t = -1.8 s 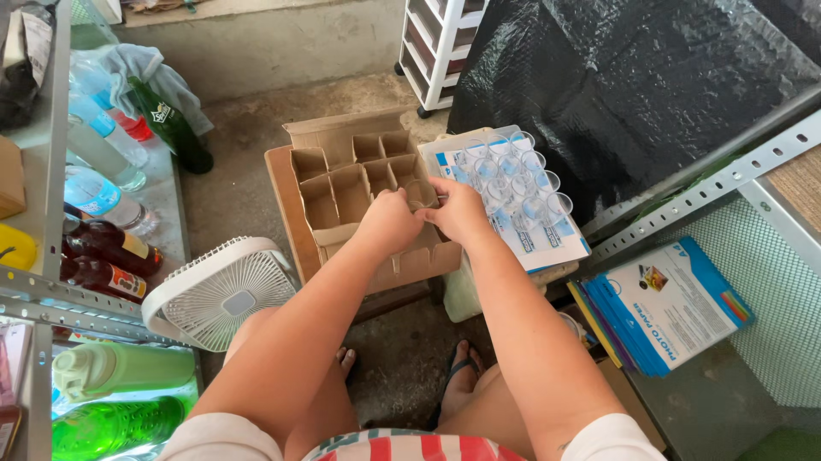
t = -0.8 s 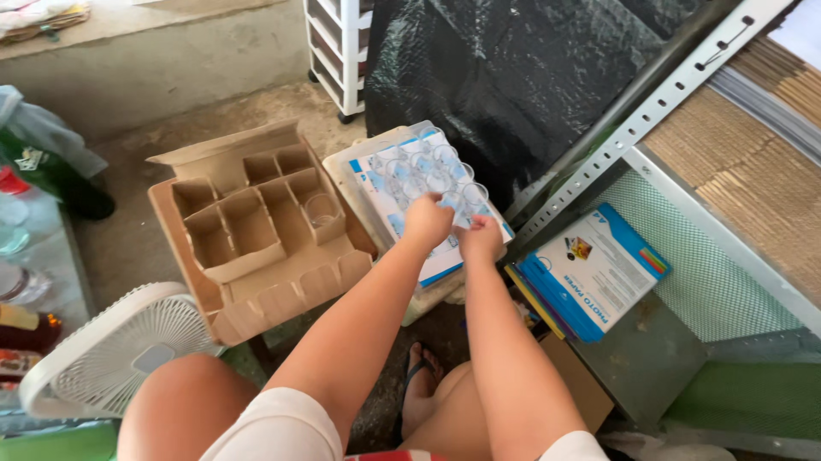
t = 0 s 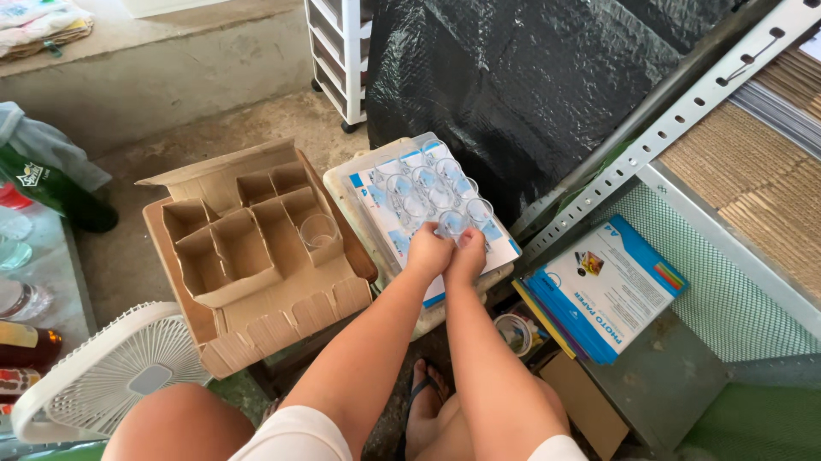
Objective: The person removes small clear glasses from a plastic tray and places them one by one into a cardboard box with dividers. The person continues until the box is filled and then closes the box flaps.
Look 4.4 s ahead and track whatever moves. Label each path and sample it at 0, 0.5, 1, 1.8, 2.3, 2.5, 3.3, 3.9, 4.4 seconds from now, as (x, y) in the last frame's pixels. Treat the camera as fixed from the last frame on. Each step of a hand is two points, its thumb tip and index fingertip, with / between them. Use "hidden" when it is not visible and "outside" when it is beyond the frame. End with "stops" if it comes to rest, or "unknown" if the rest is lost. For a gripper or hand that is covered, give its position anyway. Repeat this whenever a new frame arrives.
cardboard box with dividers: (253, 250) (253, 250) (253, 250) (260, 247) (264, 245) (261, 247) (280, 248) (262, 247) (262, 247)
small clear glass: (450, 225) (450, 190) (322, 203) (304, 234) (289, 246) (285, 246) (297, 246) stops
left hand: (453, 243)/(440, 227) (459, 211)/(430, 184) (300, 237)/(305, 224) (280, 266)/(275, 243) (284, 265)/(277, 251) (272, 261)/(268, 249) (257, 213)/(253, 205) (435, 193)/(426, 183) (481, 214)/(467, 208)
right hand: (449, 241)/(466, 231) (449, 208)/(475, 185) (327, 215)/(336, 181) (299, 252)/(299, 213) (297, 265)/(278, 237) (295, 268)/(278, 236) (376, 221)/(384, 204) (493, 215)/(508, 204) (480, 225)/(499, 204)

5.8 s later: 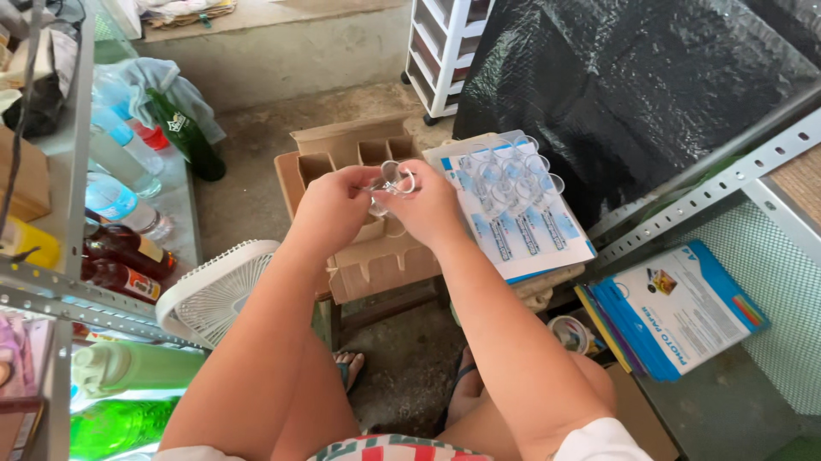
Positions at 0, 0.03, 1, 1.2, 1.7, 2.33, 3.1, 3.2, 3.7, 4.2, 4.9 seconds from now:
small clear glass: (395, 181) (391, 181) (363, 211) (361, 217) (362, 217) (363, 218) (363, 218) (363, 218) (363, 218) (363, 218) hidden
small clear glass: (502, 197) (502, 197) (502, 197) (502, 197) (502, 197) (503, 204) (505, 212) (506, 213) (546, 185) (408, 177) (340, 202)
left hand: (366, 198)/(379, 177) (363, 199)/(376, 178) (346, 204)/(354, 196) (351, 210)/(354, 200) (357, 213)/(350, 200) (503, 178)/(502, 177) (500, 205)/(496, 210) (499, 207)/(495, 211) (550, 184)/(522, 180) (383, 167)/(386, 178) (318, 213)/(323, 210)
right hand: (374, 198)/(399, 170) (370, 199)/(395, 170) (360, 225)/(365, 187) (357, 228)/(366, 192) (366, 220)/(373, 190) (517, 201)/(525, 201) (498, 213)/(511, 208) (496, 214)/(510, 210) (519, 201)/(551, 194) (396, 196)/(431, 165) (337, 218)/(341, 187)

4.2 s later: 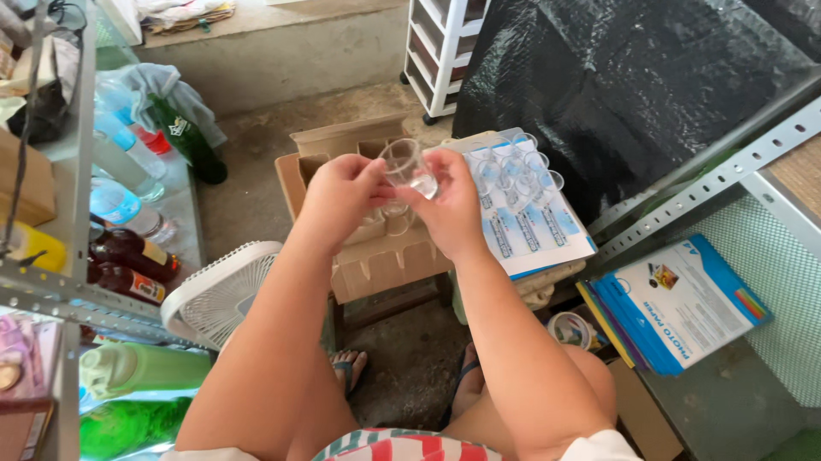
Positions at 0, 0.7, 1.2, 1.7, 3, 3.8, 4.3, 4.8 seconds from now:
cardboard box with dividers: (369, 205) (376, 203) (378, 206) (377, 206) (367, 188) stops
small clear glass: (407, 168) (339, 195) (330, 210) (328, 225) hidden hidden hidden hidden
left hand: (383, 158)/(386, 170) (319, 208)/(324, 206) (316, 219)/(323, 209) (326, 225)/(328, 214) (362, 196)/(358, 175) (372, 184)/(358, 198) (372, 180)/(361, 200) (359, 168)/(348, 192)
right hand: (395, 187)/(429, 157) (338, 212)/(342, 181) (335, 221)/(323, 191) (335, 230)/(325, 212) (396, 214)/(407, 177) (387, 172)/(400, 186) (378, 170)/(394, 192) (373, 180)/(372, 176)

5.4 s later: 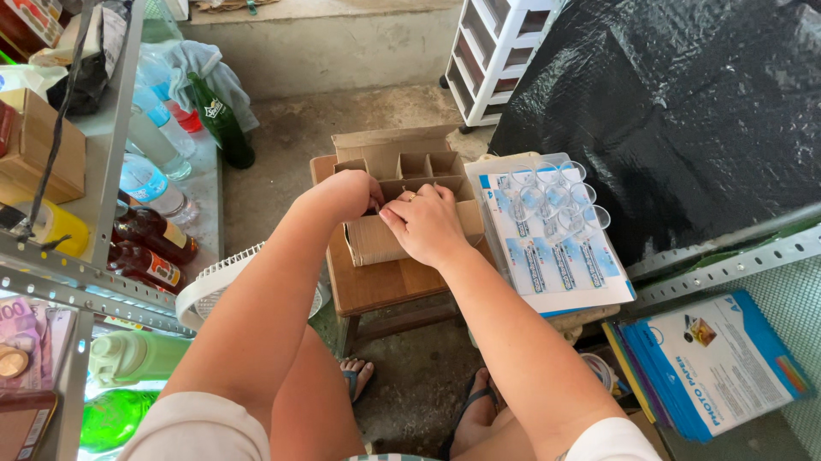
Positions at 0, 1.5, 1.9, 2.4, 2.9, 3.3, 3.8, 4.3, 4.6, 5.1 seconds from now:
left hand: (373, 207)/(380, 209) (397, 205)/(388, 227) (413, 217)/(397, 225) (408, 228)/(381, 211) (397, 198)/(370, 164) (394, 198)/(380, 167) (390, 204)/(380, 172) (383, 196)/(382, 176) (390, 202)/(376, 182) (381, 208)/(377, 186)
right hand: (385, 213)/(390, 217) (432, 196)/(430, 192) (418, 205)/(422, 213) (414, 204)/(427, 203) (431, 182)/(440, 157) (407, 176)/(402, 157) (398, 181)/(391, 162) (432, 216)/(455, 191) (430, 218)/(442, 195) (429, 218)/(438, 201)

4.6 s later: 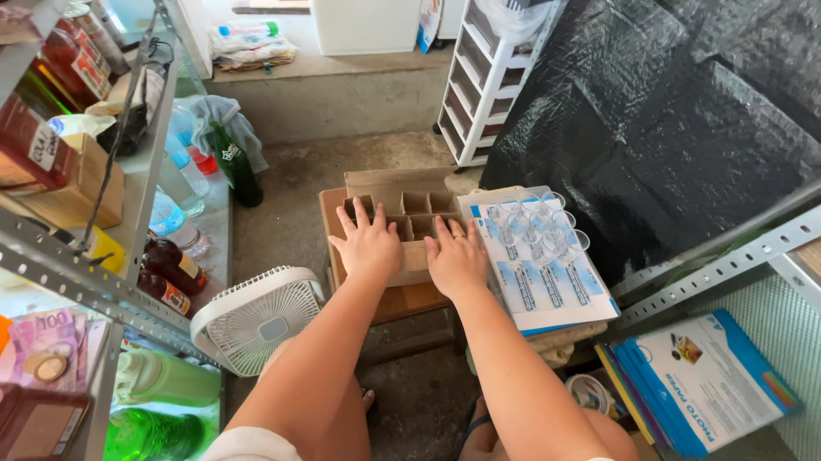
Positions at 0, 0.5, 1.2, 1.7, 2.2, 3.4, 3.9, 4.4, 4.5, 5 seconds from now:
left hand: (393, 224)/(380, 208) (385, 229)/(381, 212) (383, 227)/(378, 209) (386, 229)/(380, 211) (384, 230)/(378, 212) (384, 233)/(376, 214) (384, 231)/(376, 214) (431, 233)/(421, 201) (483, 238)/(482, 215) (533, 264)/(527, 247)
right hand: (428, 239)/(439, 220) (427, 239)/(435, 225) (426, 237)/(435, 223) (431, 240)/(438, 229) (428, 242)/(435, 228) (425, 244)/(435, 229) (426, 244)/(435, 229) (471, 234)/(481, 220) (506, 239)/(518, 229) (530, 267)/(561, 260)

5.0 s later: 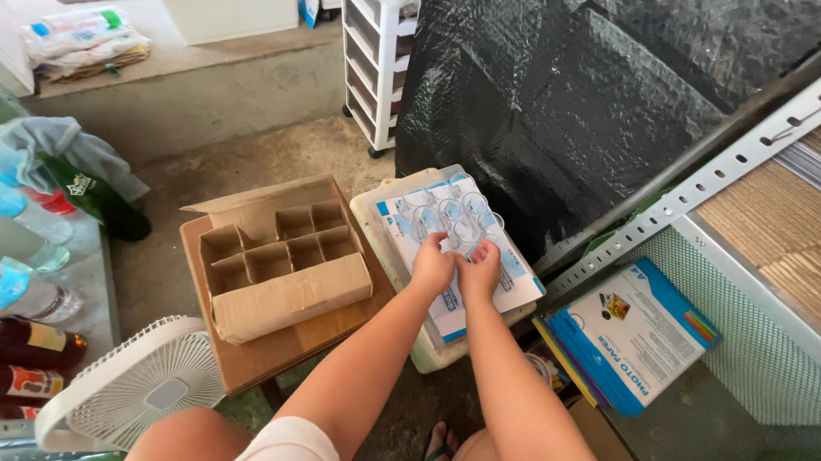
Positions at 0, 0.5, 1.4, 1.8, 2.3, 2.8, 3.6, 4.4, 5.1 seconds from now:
small clear glass: (464, 233) (464, 242) (376, 227) (362, 228) (348, 234) (340, 240) stops
left hand: (453, 253)/(445, 234) (451, 250)/(450, 232) (360, 251)/(348, 230) (351, 264)/(335, 231) (353, 265)/(334, 245) (341, 266)/(329, 240) (359, 266)/(330, 238) (481, 263)/(480, 239) (456, 245)/(469, 204)
right hand: (453, 255)/(483, 241) (454, 254)/(478, 243) (375, 234)/(397, 204) (359, 239)/(383, 201) (344, 243)/(339, 213) (347, 243)/(333, 225) (389, 247)/(388, 237) (483, 248)/(515, 228) (465, 225)/(499, 204)

